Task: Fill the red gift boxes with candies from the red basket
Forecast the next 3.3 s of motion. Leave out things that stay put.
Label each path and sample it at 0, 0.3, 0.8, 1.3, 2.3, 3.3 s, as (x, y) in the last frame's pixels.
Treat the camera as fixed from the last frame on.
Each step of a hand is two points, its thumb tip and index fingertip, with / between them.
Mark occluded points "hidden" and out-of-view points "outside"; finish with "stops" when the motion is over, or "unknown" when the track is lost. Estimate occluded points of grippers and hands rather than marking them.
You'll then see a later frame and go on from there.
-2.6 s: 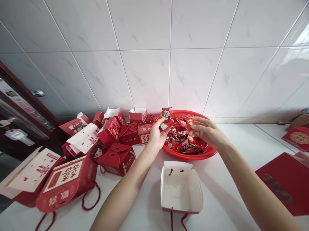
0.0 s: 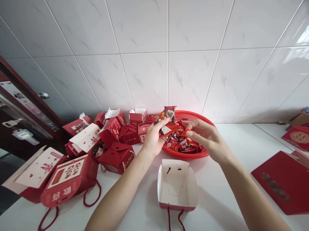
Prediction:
red gift box with cord handles: (177, 187) (177, 187) (177, 187) (177, 187) (170, 204) (164, 194)
dark red candy with round white emblem: (169, 114) (173, 115) (180, 122) (194, 121) (188, 171) (187, 184)
red and yellow snack packet: (161, 120) (162, 120) (167, 123) (174, 154) hidden (167, 189)
shiny red and gold candy: hidden hidden (191, 122) (207, 118) (192, 158) (186, 171)
orange-red candy packet with gold lettering: (176, 130) (178, 130) (196, 129) (212, 131) (214, 165) (207, 173)
left hand: (170, 118)/(168, 116) (175, 119)/(172, 117) (184, 127)/(181, 124) (184, 146)/(177, 148) (171, 187)/(177, 193) (158, 177)/(160, 188)
right hand: (186, 131)/(189, 134) (189, 127)/(194, 126) (189, 126)/(191, 123) (202, 125)/(206, 121) (197, 168)/(196, 165) (194, 179)/(192, 180)

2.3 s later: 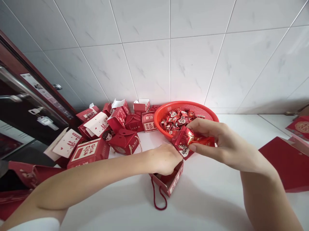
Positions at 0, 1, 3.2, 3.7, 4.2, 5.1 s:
red gift box with cord handles: (168, 176) (162, 167) (164, 169) (165, 166) (165, 170) (168, 166)
dark red candy with round white emblem: (182, 148) (181, 158) (181, 154) (176, 158) (172, 161) (172, 161)
shiny red and gold candy: (186, 136) (179, 147) (170, 145) (164, 157) hidden hidden
orange-red candy packet with gold lettering: (204, 141) (199, 149) (191, 145) (187, 166) (190, 185) (192, 182)
left hand: (169, 164)/(174, 168) (158, 155)/(159, 163) (177, 155)/(177, 151) (162, 152)/(172, 155) unknown
right hand: (190, 144)/(189, 141) (188, 154)/(186, 154) (177, 149)/(171, 142) (184, 167)/(176, 178) (192, 184)/(179, 194) (193, 182)/(183, 192)

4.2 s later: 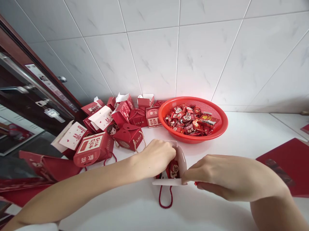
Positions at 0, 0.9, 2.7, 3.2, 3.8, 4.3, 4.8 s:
red gift box with cord handles: (170, 167) (173, 163) (173, 158) (172, 157) (172, 157) (172, 157) (171, 166)
orange-red candy packet with gold lettering: (197, 184) (199, 181) (198, 136) (190, 130) (188, 132) (187, 132) (166, 147)
right hand: (199, 183)/(184, 192) (200, 181)/(189, 190) (193, 127)/(179, 124) (187, 136)/(188, 134) (188, 135)/(199, 139) (185, 138)/(194, 140) (200, 200)/(184, 194)

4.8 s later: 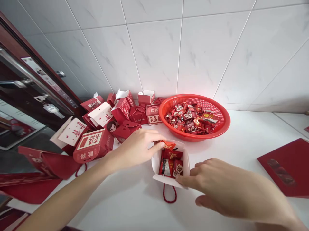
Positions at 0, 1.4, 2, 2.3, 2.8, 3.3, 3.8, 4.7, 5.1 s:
red gift box with cord handles: (171, 164) (167, 171) (168, 175) (170, 175) (178, 175) (179, 177) (181, 175) (184, 173) (185, 176)
orange-red candy packet with gold lettering: (167, 145) (169, 179) (169, 179) (169, 179) (169, 179) (169, 179) hidden hidden hidden
right hand: (200, 199)/(184, 192) (201, 204)/(180, 186) (193, 162)/(186, 152) (187, 192)/(176, 162) (197, 172)/(192, 156) (198, 178)/(191, 156) (189, 168)/(192, 149) (193, 167)/(191, 156) (189, 174)/(187, 166)

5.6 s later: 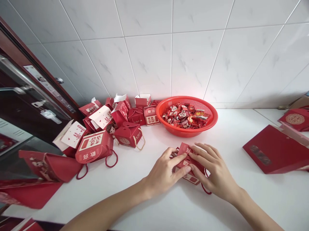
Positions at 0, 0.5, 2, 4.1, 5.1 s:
red gift box with cord handles: (189, 164) (199, 159) (254, 138) (254, 138) hidden
red gift box with cord handles: (95, 146) (95, 146) (95, 146) (124, 142) (176, 152)
left hand: (190, 167)/(190, 154) (186, 171)/(187, 148) (183, 168)/(186, 168) (109, 126)/(116, 129) (172, 135)/(177, 140)
right hand: (192, 163)/(188, 154) (198, 167)/(198, 147) (231, 134)/(235, 130) (178, 158)/(178, 164) (188, 166)/(181, 171)

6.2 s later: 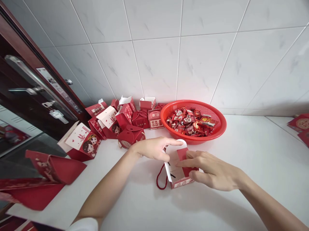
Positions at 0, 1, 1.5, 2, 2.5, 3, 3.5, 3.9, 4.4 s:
red gift box with cord handles: (180, 167) (183, 165) (181, 170) (178, 168) (180, 163) (179, 163) (176, 164) (173, 166) (177, 164)
left hand: (167, 159)/(186, 143) (180, 180)/(178, 144) (179, 190)/(176, 164) (182, 192)/(175, 158) (183, 183)/(177, 150) (182, 183)/(176, 150) (176, 179)/(174, 147) (167, 150)/(174, 148) (177, 153)/(182, 154)
right hand: (188, 170)/(190, 182) (197, 158)/(191, 143) (194, 161)/(187, 143) (191, 161)/(182, 143) (188, 154)/(181, 148) (187, 166)/(185, 170) (184, 170)/(187, 176) (174, 181)/(185, 177) (183, 169)/(180, 165)

